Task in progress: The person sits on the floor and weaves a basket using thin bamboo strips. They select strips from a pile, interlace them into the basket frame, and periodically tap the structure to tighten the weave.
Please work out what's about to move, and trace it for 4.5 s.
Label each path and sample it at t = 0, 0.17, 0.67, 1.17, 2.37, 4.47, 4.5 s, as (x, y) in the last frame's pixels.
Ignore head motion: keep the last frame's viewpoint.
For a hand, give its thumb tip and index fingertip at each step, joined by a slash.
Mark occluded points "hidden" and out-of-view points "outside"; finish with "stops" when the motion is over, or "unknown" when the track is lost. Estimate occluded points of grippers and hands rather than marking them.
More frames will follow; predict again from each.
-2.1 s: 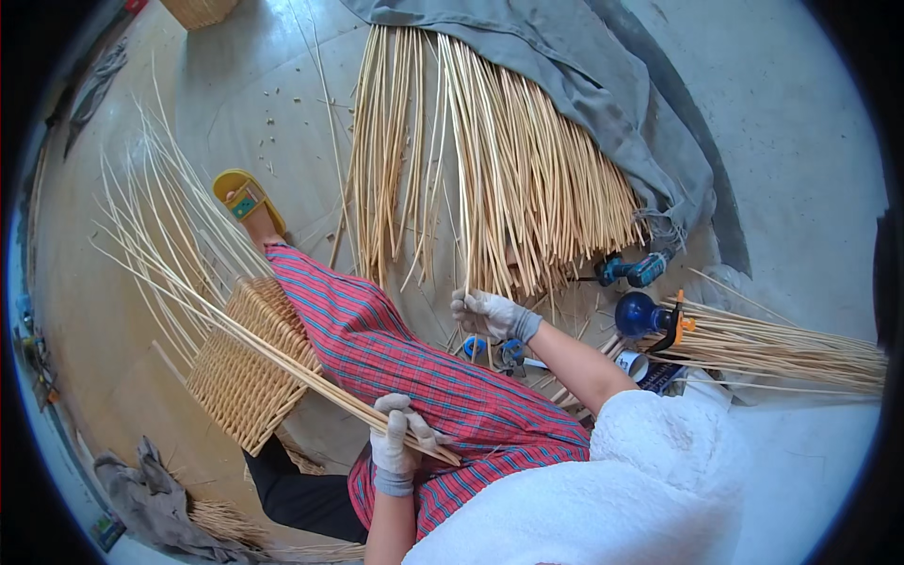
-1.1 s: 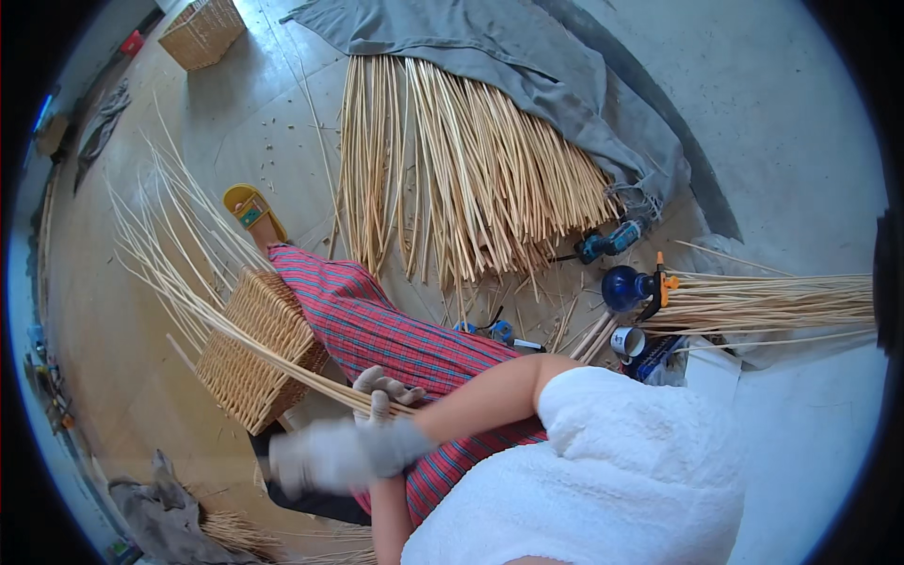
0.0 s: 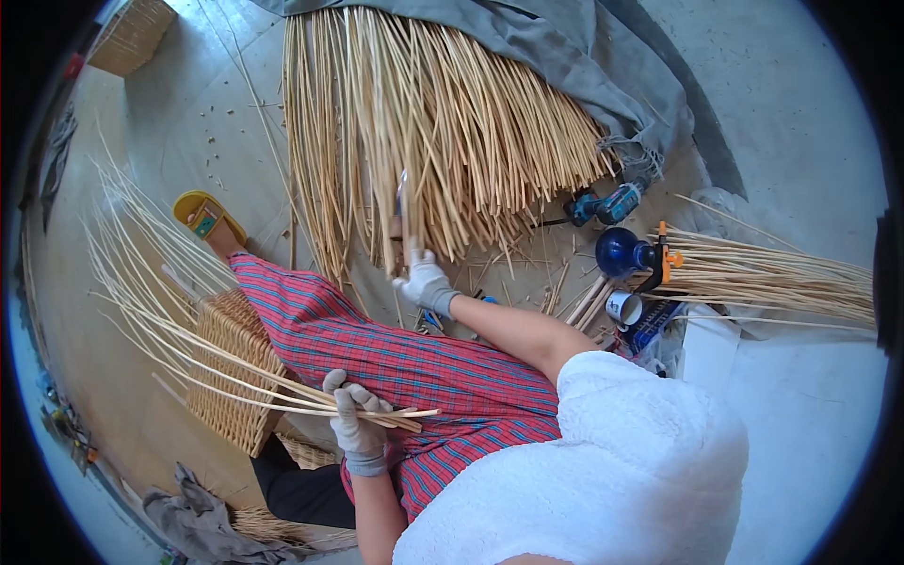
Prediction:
left hand: (335, 392)/(335, 373) (334, 392)/(334, 372) (332, 401)/(335, 383) (341, 400)/(344, 381) (340, 402)/(346, 379) (340, 409)/(346, 388) (340, 410)/(346, 389)
right hand: (397, 283)/(421, 235) (387, 278)/(401, 243) (413, 310)/(431, 294) (393, 293)/(404, 275) (406, 196)/(400, 195) (392, 279)/(394, 276) (386, 278)/(387, 271)

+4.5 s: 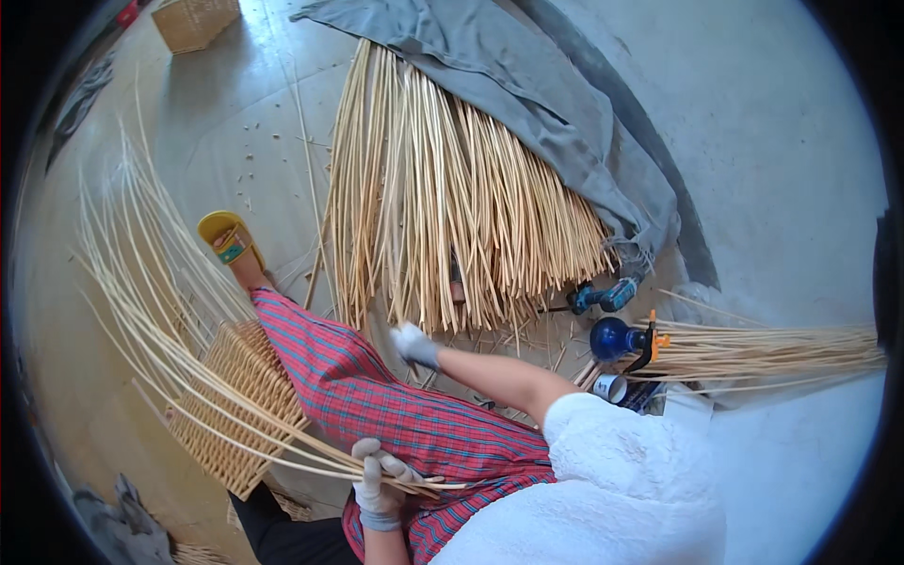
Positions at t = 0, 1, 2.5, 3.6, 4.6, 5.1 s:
bundle of long bamboo strips: (247, 412) (228, 378) (215, 350) (236, 374) (224, 401) (225, 404)
large pile of bamboo strips: (452, 202) (435, 209) (441, 210) (442, 203) (439, 220) (448, 206)
single bamboo strip: (240, 444) (226, 414) (218, 384) (229, 411) (222, 427) (228, 438)
left hand: (364, 462)/(369, 443) (390, 450)/(401, 427) (404, 434)/(416, 416) (397, 445)/(401, 417) (365, 477)/(374, 454) (355, 464)/(359, 444)
right hand: (393, 345)/(394, 339) (471, 214)/(467, 211) (478, 223)/(493, 217) (479, 221)/(481, 198) (372, 253)/(403, 242) (405, 325)/(402, 312)

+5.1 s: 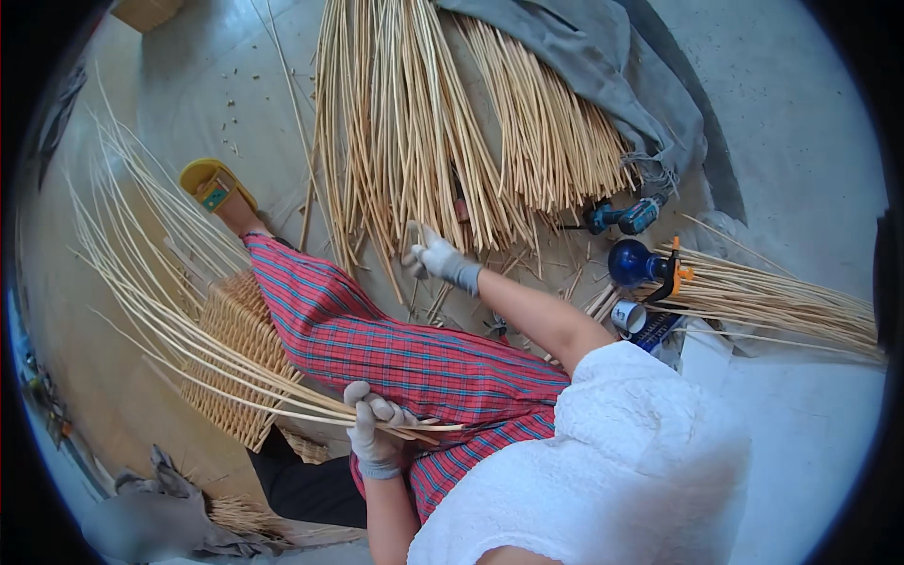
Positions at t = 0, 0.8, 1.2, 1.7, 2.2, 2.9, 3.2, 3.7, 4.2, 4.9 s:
bundle of long bamboo strips: (219, 362) (216, 454) (169, 461) (230, 312) (223, 300) (229, 311) (232, 306) (229, 309) (238, 313) (227, 321)
large pile of bamboo strips: (445, 134) (445, 134) (445, 134) (445, 134) (439, 100) (441, 116) (442, 117) (446, 114) (449, 101) (455, 121)
single bamboo strip: (417, 155) (256, 464) (273, 520) hidden hidden hidden hidden hidden hidden hidden
left hand: (354, 407)/(358, 384) (373, 491)/(341, 442) (309, 471)/(307, 427) (412, 378)/(417, 355) (415, 364)/(423, 341) (421, 363)/(427, 340) (419, 361)/(429, 338) (422, 364)/(428, 343) (424, 358)/(425, 345) (401, 381)/(404, 369)
right hand: (410, 247)/(407, 233) (405, 455)/(387, 444) (387, 400)/(371, 391) (490, 146)/(495, 128) (533, 161)/(526, 152) (536, 150)/(534, 150) (538, 158)/(537, 158) (508, 164)/(512, 167) (519, 158)/(524, 141) (367, 196)/(374, 169)

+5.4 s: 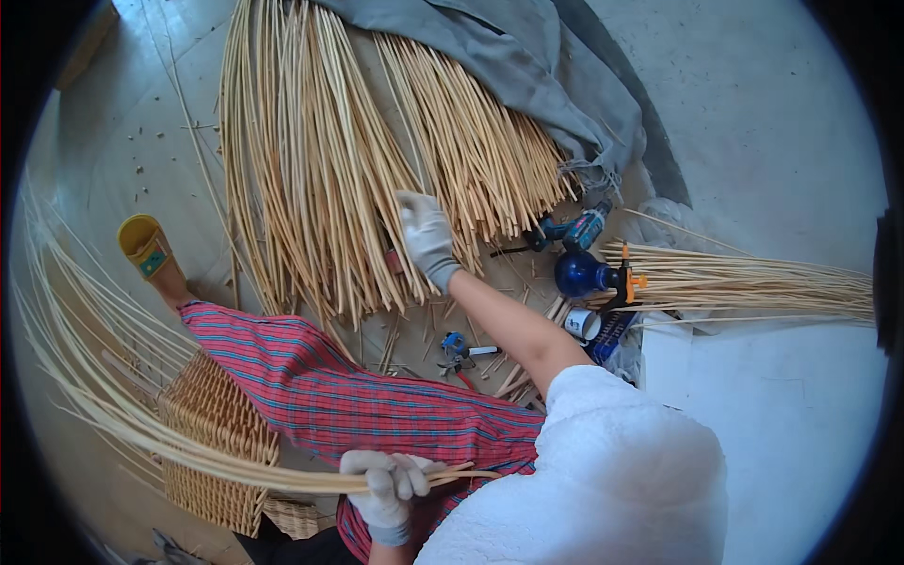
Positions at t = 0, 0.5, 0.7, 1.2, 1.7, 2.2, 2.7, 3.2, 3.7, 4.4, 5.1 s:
bundle of long bamboo strips: (191, 455) (534, 523) (526, 522) (179, 489) (208, 425) (211, 426) (211, 426) (213, 427) (208, 424) (210, 426) (203, 419)
left hand: (369, 473)/(380, 464) outside outside (370, 470)/(374, 476) (340, 440)/(344, 451) (335, 443)/(342, 452) (328, 438)/(340, 450) stops
right hand: (403, 214)/(399, 197) (354, 290)/(357, 271) (410, 242)/(412, 226) (487, 211)/(485, 209) (480, 217)/(479, 217) (455, 253)/(460, 237) (436, 272)/(437, 256) (421, 295)/(423, 286) (421, 302)/(419, 296) (448, 257)/(457, 251) (424, 270)/(424, 253)

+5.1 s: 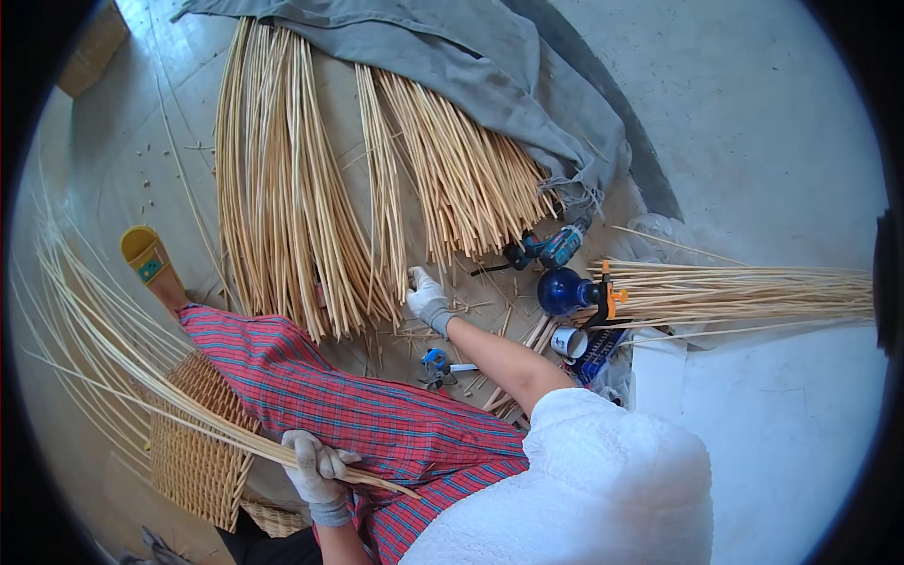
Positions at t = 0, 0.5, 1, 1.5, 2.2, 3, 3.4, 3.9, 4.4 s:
right hand: (407, 288)/(407, 271) (498, 224)/(516, 205) (391, 289)/(402, 257) (435, 244)/(442, 224) (411, 230)/(421, 229) (425, 217)/(416, 221) (405, 211)/(402, 203) (433, 216)/(433, 210) (428, 220)/(433, 216)

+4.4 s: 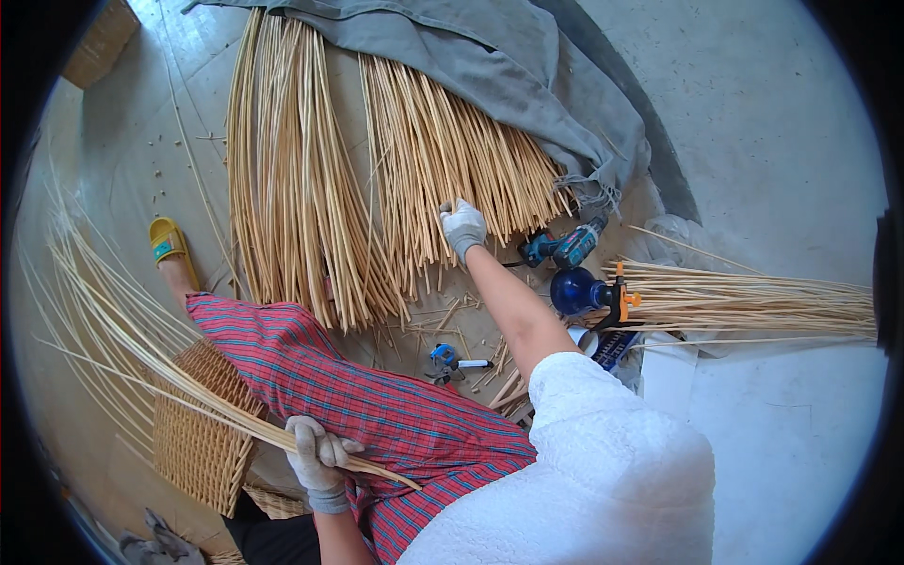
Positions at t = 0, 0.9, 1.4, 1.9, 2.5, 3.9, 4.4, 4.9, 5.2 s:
bundle of long bamboo strips: (194, 393) (202, 397) (205, 399) (209, 402) (209, 398) (210, 399) (209, 395) (160, 431) (161, 479)
small handful of bamboo strips: (444, 155) (442, 150) (431, 142) (435, 142) (441, 146) (427, 149) (426, 153) (450, 176) (437, 229)
left hand: (295, 424)/(312, 434) (297, 423)/(314, 433) (303, 421)/(316, 431) (305, 422)/(319, 430) (304, 423)/(319, 430) (301, 420)/(321, 431) (306, 420)/(322, 431) (236, 458)/(238, 426) (233, 502)/(221, 470)
right hand: (442, 214)/(448, 210) (430, 213)/(447, 202) (434, 206)/(444, 197) (440, 203)/(451, 193) (430, 215)/(442, 211) (430, 220)/(436, 212) (411, 229)/(428, 231) (474, 265)/(470, 276) (433, 330)/(437, 348)

